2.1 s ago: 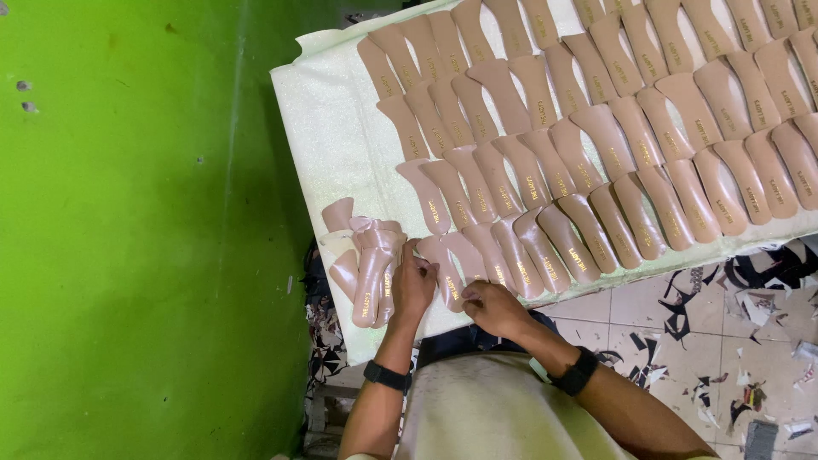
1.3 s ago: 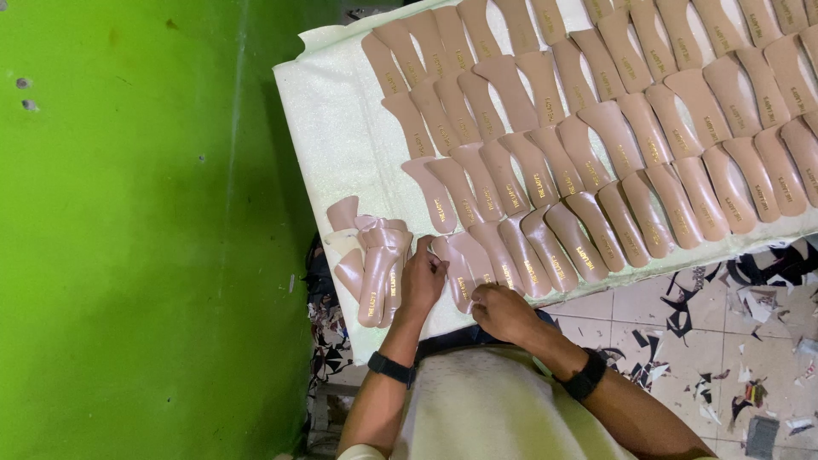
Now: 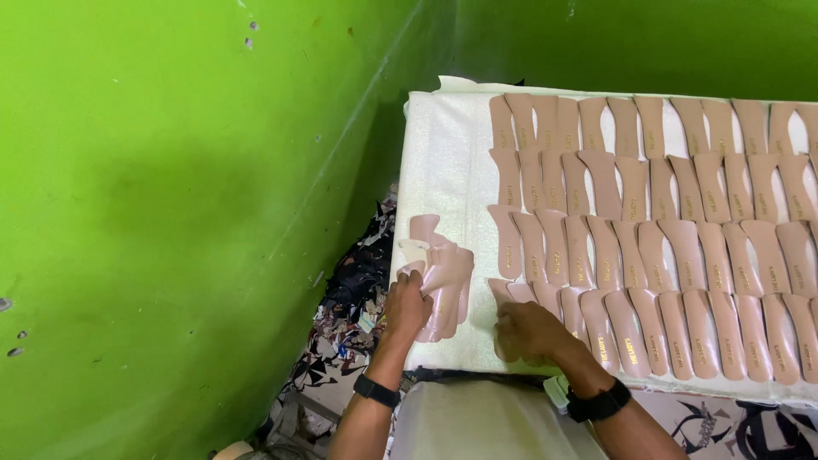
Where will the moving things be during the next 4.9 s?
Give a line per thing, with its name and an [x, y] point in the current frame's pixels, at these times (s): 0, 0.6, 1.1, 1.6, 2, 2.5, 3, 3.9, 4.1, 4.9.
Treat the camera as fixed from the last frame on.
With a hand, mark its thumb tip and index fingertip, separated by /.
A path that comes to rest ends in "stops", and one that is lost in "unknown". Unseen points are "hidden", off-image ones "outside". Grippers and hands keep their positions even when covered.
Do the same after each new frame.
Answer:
tan insole piece with gold lettering: hidden [434, 282] [472, 320] [488, 341] [513, 335] [576, 333] [561, 313] [469, 231] [469, 206] [473, 138]
left hand: [425, 298]/[417, 285] [428, 303]/[421, 296] [455, 308]/[443, 287] [476, 300]/[478, 295] [491, 311]/[482, 291] [546, 315]/[508, 271] [519, 293]/[513, 283] [460, 204]/[464, 204] [462, 183]/[457, 174] [465, 129]/[455, 137]
right hand: [497, 326]/[503, 320] [438, 292]/[438, 291] [466, 293]/[457, 298] [482, 340]/[487, 347] [531, 349]/[524, 351] [591, 343]/[579, 347] [571, 326]/[569, 334] [479, 262]/[476, 271] [483, 241]/[481, 244] [478, 166]/[484, 162]

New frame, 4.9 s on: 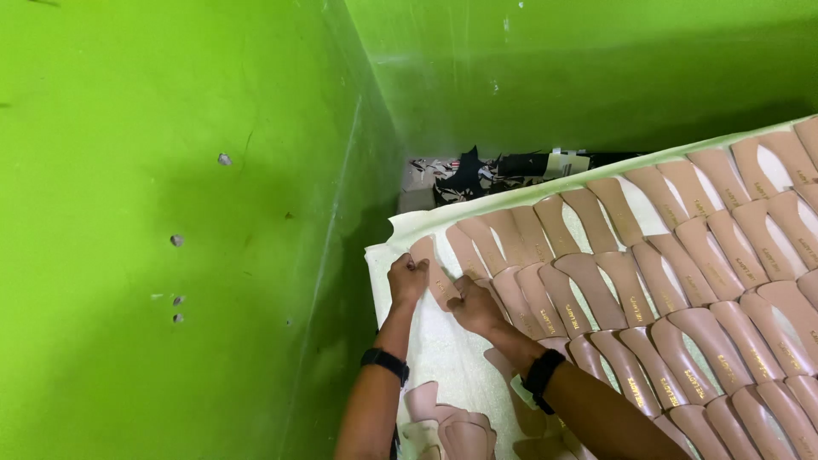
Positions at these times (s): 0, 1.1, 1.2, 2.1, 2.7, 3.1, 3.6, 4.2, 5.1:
tan insole piece with gold lettering: [436, 272] [440, 253] [440, 253] [447, 255] [447, 255] [448, 258] [441, 248] stops
left hand: [425, 261]/[418, 271] [435, 250]/[429, 252] [435, 249]/[430, 253] [443, 250]/[432, 252] [436, 254]/[432, 252] [436, 255]/[430, 253] [402, 290]/[402, 286] [409, 412]/[398, 401] outside/[413, 443]
right hand: [451, 300]/[457, 289] [448, 312]/[446, 287] [449, 312]/[447, 287] [453, 313]/[454, 294] [451, 317]/[456, 296] [455, 321]/[457, 297] [458, 323]/[454, 288] [462, 405]/[459, 393] [467, 434]/[463, 412]

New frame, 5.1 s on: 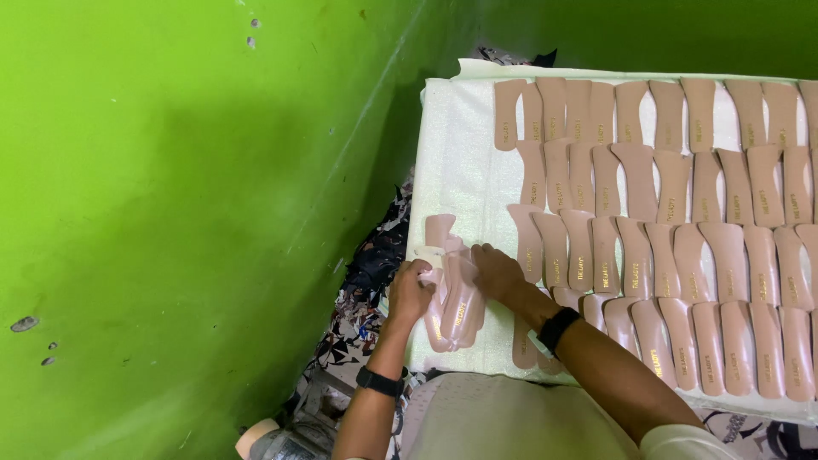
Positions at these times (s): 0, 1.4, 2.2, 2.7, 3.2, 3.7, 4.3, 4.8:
tan insole piece with gold lettering: [464, 302] [469, 319] [513, 297] [497, 262] [503, 215] [509, 180] [510, 171] [513, 168]
left hand: [432, 286]/[428, 269] [450, 302]/[462, 291] [495, 261]/[496, 263] [488, 233]/[486, 221] [501, 195]/[495, 202] [502, 164]/[496, 163] [505, 156]/[497, 156] [511, 155]/[503, 155]
right hand: [476, 279]/[479, 261] [478, 296]/[485, 290] [508, 269]/[508, 250] [510, 281]/[509, 281] [510, 257]/[512, 256] [512, 226]/[524, 204] [500, 211]/[506, 197] [503, 210]/[506, 208]

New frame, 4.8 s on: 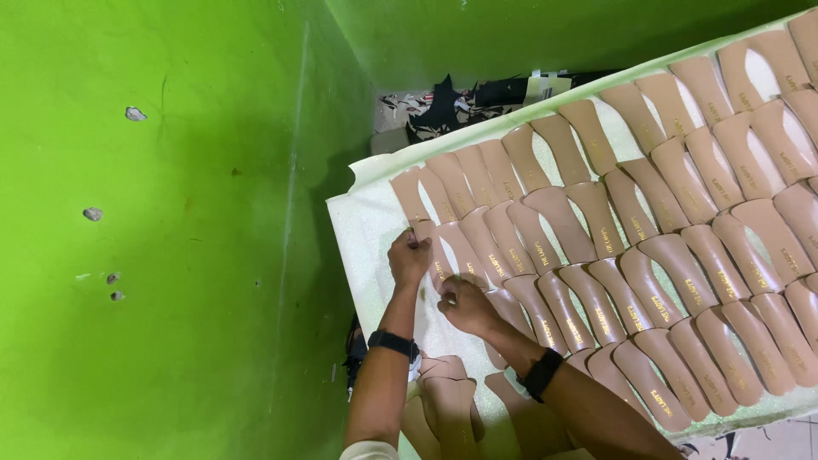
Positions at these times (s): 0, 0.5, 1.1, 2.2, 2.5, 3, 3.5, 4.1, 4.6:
tan insole piece with gold lettering: [452, 417] [452, 417] [452, 417] [452, 417] [452, 417] [452, 417] [452, 417] [452, 417] [447, 401]
left hand: [428, 240]/[421, 242] [428, 240]/[422, 241] [424, 240]/[418, 244] [422, 238]/[414, 228] [424, 245]/[405, 224] [423, 251]/[414, 233] [406, 259]/[401, 248] [408, 396]/[404, 387] [431, 418]/[420, 409]
right hand: [442, 305]/[446, 297] [442, 303]/[446, 298] [442, 303]/[447, 298] [444, 301]/[450, 295] [447, 300]/[449, 295] [452, 315]/[450, 303] [464, 323]/[457, 302] [459, 386]/[456, 374] [449, 392]/[447, 367]

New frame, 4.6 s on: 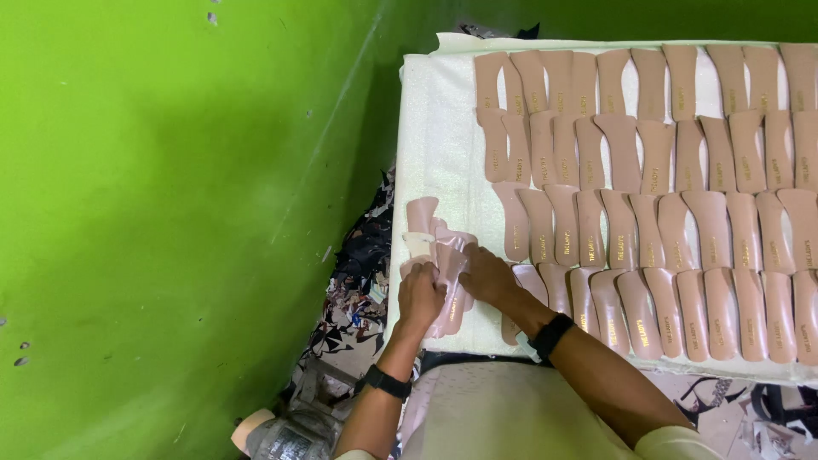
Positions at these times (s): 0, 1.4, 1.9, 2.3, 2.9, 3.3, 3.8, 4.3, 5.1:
tan insole piece with gold lettering: [451, 291] [454, 287] [459, 291] [468, 310] [522, 303] [534, 291] [537, 293] [533, 291] [490, 294]
pile of tan insole pieces: [437, 264] [437, 264] [437, 264] [437, 264] [437, 264] [437, 264] [440, 276] [440, 300] [443, 312]
left hand: [442, 288]/[435, 277] [441, 284]/[440, 280] [443, 284]/[441, 276] [457, 298]/[449, 282] [454, 299]/[447, 282] [442, 283]/[438, 275] [475, 282]/[474, 234] [470, 277]/[465, 242] [485, 258]/[482, 256]
right hand: [465, 274]/[470, 255] [464, 275]/[463, 271] [473, 286]/[460, 277] [477, 305]/[474, 300] [531, 285]/[524, 279] [535, 262]/[532, 267] [547, 265]/[542, 271] [543, 265]/[546, 277] [494, 280]/[498, 282]

